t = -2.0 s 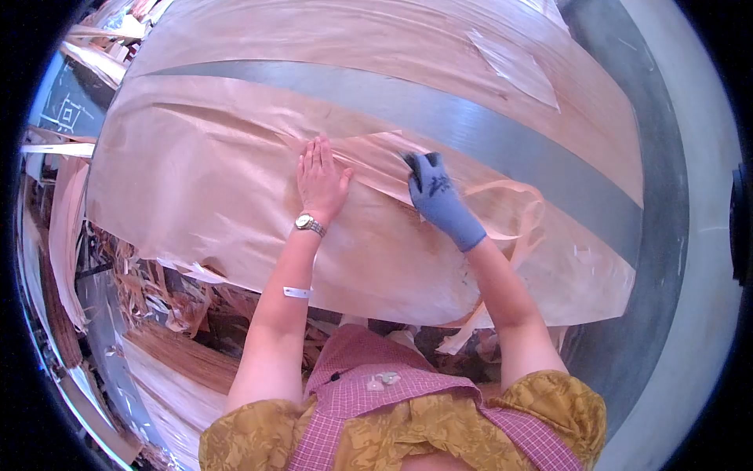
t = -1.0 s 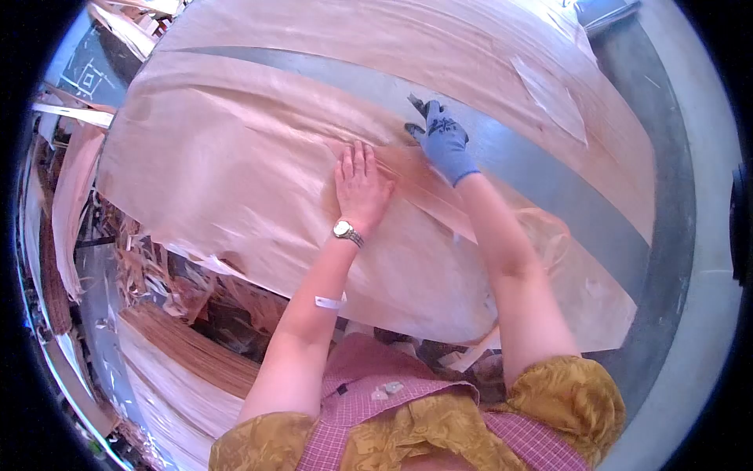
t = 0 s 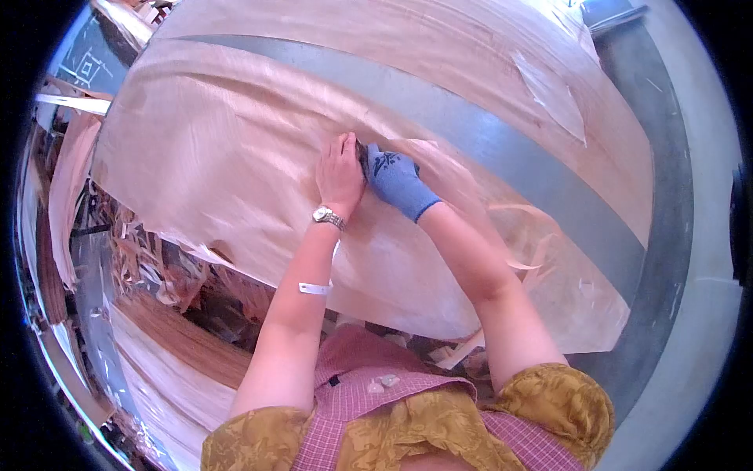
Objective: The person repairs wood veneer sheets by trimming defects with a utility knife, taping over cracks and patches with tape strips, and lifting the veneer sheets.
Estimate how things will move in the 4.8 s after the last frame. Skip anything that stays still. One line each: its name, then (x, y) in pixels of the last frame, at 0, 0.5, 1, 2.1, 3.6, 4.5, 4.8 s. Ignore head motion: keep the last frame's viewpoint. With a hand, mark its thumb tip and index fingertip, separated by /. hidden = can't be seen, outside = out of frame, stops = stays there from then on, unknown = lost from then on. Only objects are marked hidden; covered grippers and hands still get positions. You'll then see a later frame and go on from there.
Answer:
utility knife: (361, 153) (406, 208) (475, 248) (410, 157) (490, 272) (606, 281) (459, 162)
leaf-shaped veneer patch: (386, 159) (408, 180) stops
long curled veneer strip: (548, 233) (548, 233) hidden (533, 197) (538, 282) (594, 239) (598, 292)
narrow veneer strip: (466, 347) (466, 347) (466, 347) (466, 347) (491, 367) (490, 387) (490, 387)
left hand: (354, 155)/(350, 132) (374, 167)/(339, 141) (373, 170)/(341, 145) (370, 171)/(337, 128) (422, 184)/(409, 147) (423, 187)/(410, 147) (422, 185)/(407, 162)
right hand: (372, 166)/(378, 156) (417, 220)/(423, 212) (486, 257)/(488, 252) (418, 163)/(420, 158) (495, 283)/(499, 278) (595, 278)/(599, 269) (453, 179)/(464, 166)

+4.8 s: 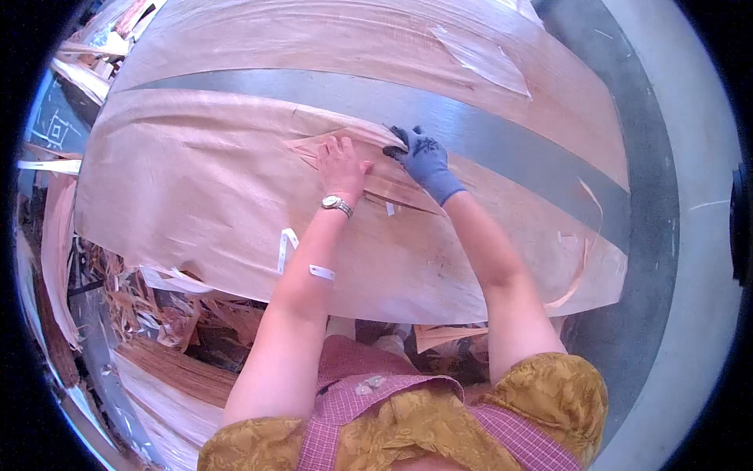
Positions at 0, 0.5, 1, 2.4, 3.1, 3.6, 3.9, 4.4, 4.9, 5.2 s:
utility knife: (397, 132) (412, 129) (450, 197) (360, 240) (460, 261) (371, 146) (371, 142) (474, 135) (522, 244) (447, 221)
white perforated tape strip: (286, 245) (286, 245) (286, 245) (330, 260) (395, 269) (361, 198) (363, 197) (436, 188) (488, 248) (420, 266)
short tapered veneer strip: hidden (354, 114) (551, 195) stops
left hand: (367, 163)/(346, 144) (367, 163)/(347, 145) (364, 166)/(343, 145) (361, 163)/(347, 144) (356, 162)/(341, 145) (348, 163)/(333, 148) (350, 166)/(345, 140) (353, 167)/(347, 143) (362, 174)/(362, 147) (389, 213)/(395, 189)
right hand: (394, 149)/(403, 135) (405, 143)/(413, 136) (437, 204)/(432, 199) (349, 265)/(349, 262) (432, 276)/(436, 265) (359, 153)/(357, 156) (357, 153)/(356, 161) (454, 140)/(450, 138) (492, 250)/(489, 246) (430, 228)/(424, 226)

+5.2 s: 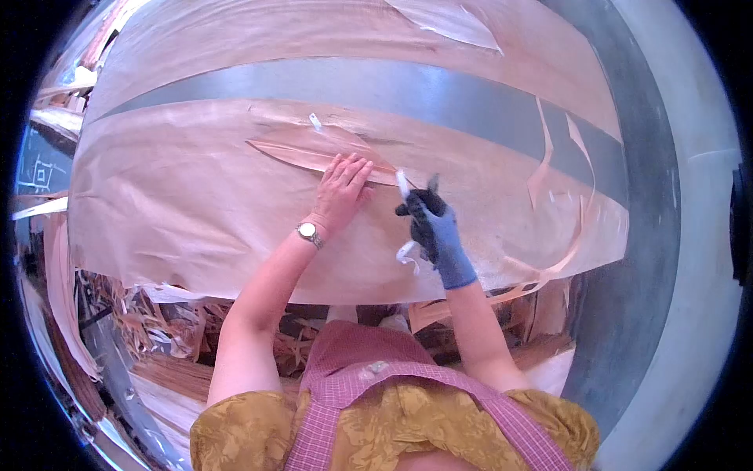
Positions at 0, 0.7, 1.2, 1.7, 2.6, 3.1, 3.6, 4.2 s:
utility knife: (432, 188) (405, 196) (410, 182) (389, 134) (283, 117) (264, 135) (266, 129) (297, 130)
white perforated tape strip: (408, 241) (385, 228) (418, 242) (366, 196) (319, 169) (310, 172) (310, 173) (304, 124)
left hand: (368, 189)/(371, 162) (369, 191)/(378, 174) (369, 203)/(378, 184) (358, 159)/(366, 136) (299, 173)/(280, 150) (280, 181)/(255, 158) (283, 177)/(256, 155) (284, 173)/(276, 147)
right hand: (413, 198)/(408, 197) (384, 201)/(383, 210) (409, 196)/(418, 196) (373, 146)/(373, 149) (285, 138)/(286, 135) (269, 154)/(271, 151) (273, 152)/(272, 150) (299, 152)/(313, 157)

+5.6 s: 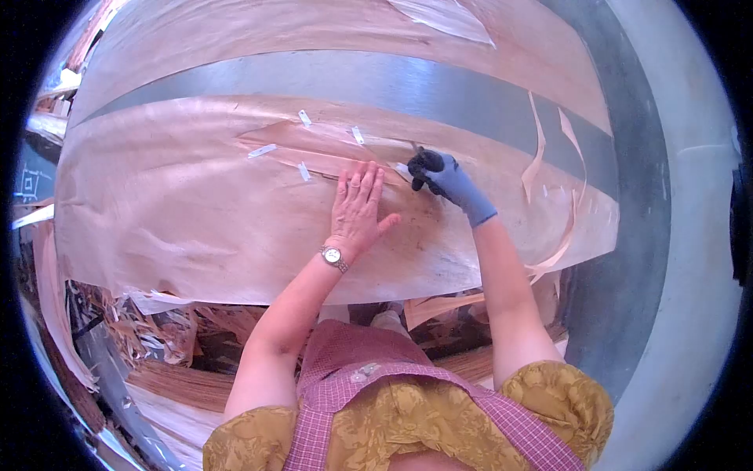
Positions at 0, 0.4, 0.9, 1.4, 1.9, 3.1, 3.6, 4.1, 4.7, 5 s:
utility knife: (420, 153) (401, 151) (429, 157) (398, 126) (282, 103) (573, 217) (490, 264) (367, 316) (187, 314) (171, 348)
white perforated tape strip: (401, 170) (390, 174) (417, 174) (374, 140) hidden hidden hidden hidden hidden hidden
long curled veneer strip: (576, 206) (576, 206) (576, 206) (576, 206) (576, 206) (582, 190) (455, 316) hidden hidden hidden
short tapered veneer strip: (539, 151) (539, 151) (539, 151) (539, 151) (539, 151) (576, 133) hidden hidden hidden hidden
left hand: (396, 216)/(381, 168) (399, 210)/(384, 164) (419, 213)/(411, 167) (339, 168)/(331, 133) (270, 145)/(253, 117) (349, 251)/(324, 223) (349, 251)/(317, 224) (231, 403)/(214, 390) (158, 411)/(154, 410) (135, 409)/(137, 409)
right hand: (415, 171)/(412, 170) (395, 172)/(405, 164) (426, 173)/(433, 175) (387, 144)/(385, 145) (275, 118)/(286, 113) (569, 214)/(569, 216) (485, 366)/(490, 362) (366, 327)/(374, 316) (189, 324)/(197, 318) (168, 316)/(178, 311)

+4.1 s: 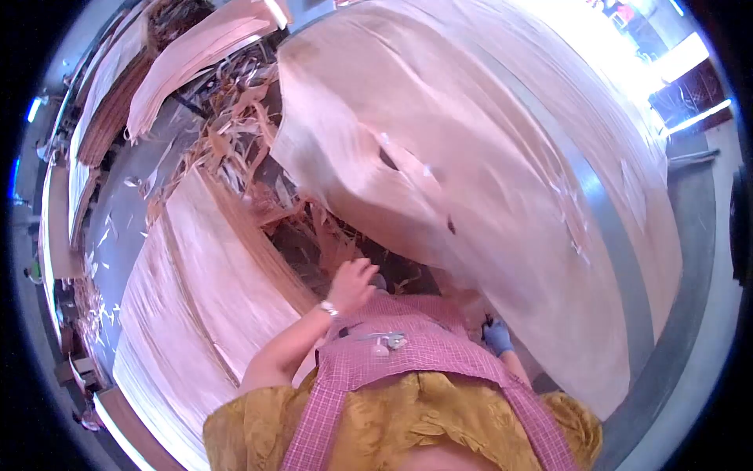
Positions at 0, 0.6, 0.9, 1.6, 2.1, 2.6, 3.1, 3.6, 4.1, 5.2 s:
utility knife: (488, 320) (368, 203) (313, 206) (210, 213) (163, 218) (152, 213) (155, 192) (235, 84) hidden hidden
large veneer sheet: (488, 194) (488, 194) (488, 194) (488, 194) (488, 194) (488, 194) (488, 194) (488, 194) (488, 194) (377, 31)
long bamboo stick: (194, 312) (194, 312) (194, 312) (194, 312) (194, 312) (221, 305) (227, 321) (348, 164) (395, 14) (423, 11)
left hand: (375, 289)/(378, 267) (220, 227)/(213, 222) (192, 201)/(190, 203) (232, 51)/(234, 51) (239, 54)/(244, 55) (228, 60)/(232, 62) (220, 65)/(226, 65) (281, 22)/(291, 19) (379, 7)/outside outside/(384, 0)
right hand: (484, 326)/(489, 325) (365, 210)/(372, 213) (337, 188)/(345, 193) (239, 155)/(241, 164) (164, 213)/(162, 216) (153, 211)/(153, 213) (157, 191)/(155, 199) (239, 79)/(236, 84) (272, 30)/(277, 32) (288, 6)/(291, 11)

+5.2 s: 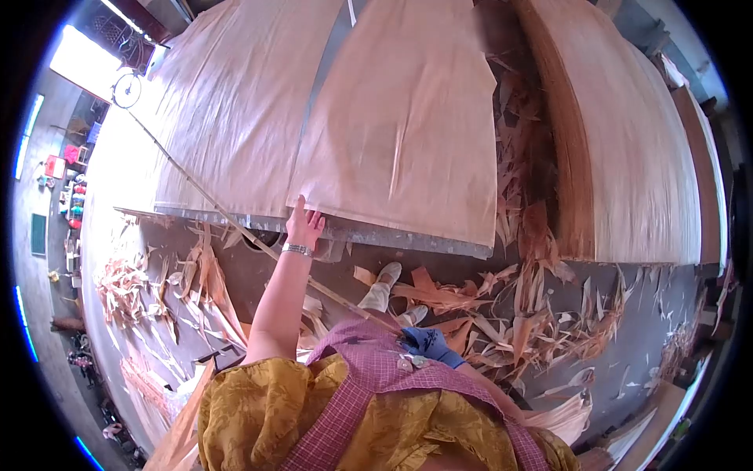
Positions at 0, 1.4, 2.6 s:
large veneer sheet: (400, 124) (433, 81) (450, 83)
long bamboo stick: (241, 230) (463, 286) (458, 255)
left hand: (301, 195)/(305, 202) (295, 119)/(294, 121) (280, 138)/(277, 141)
right hand: (401, 345)/(404, 334) (446, 339)/(452, 335) (452, 281)/(466, 272)

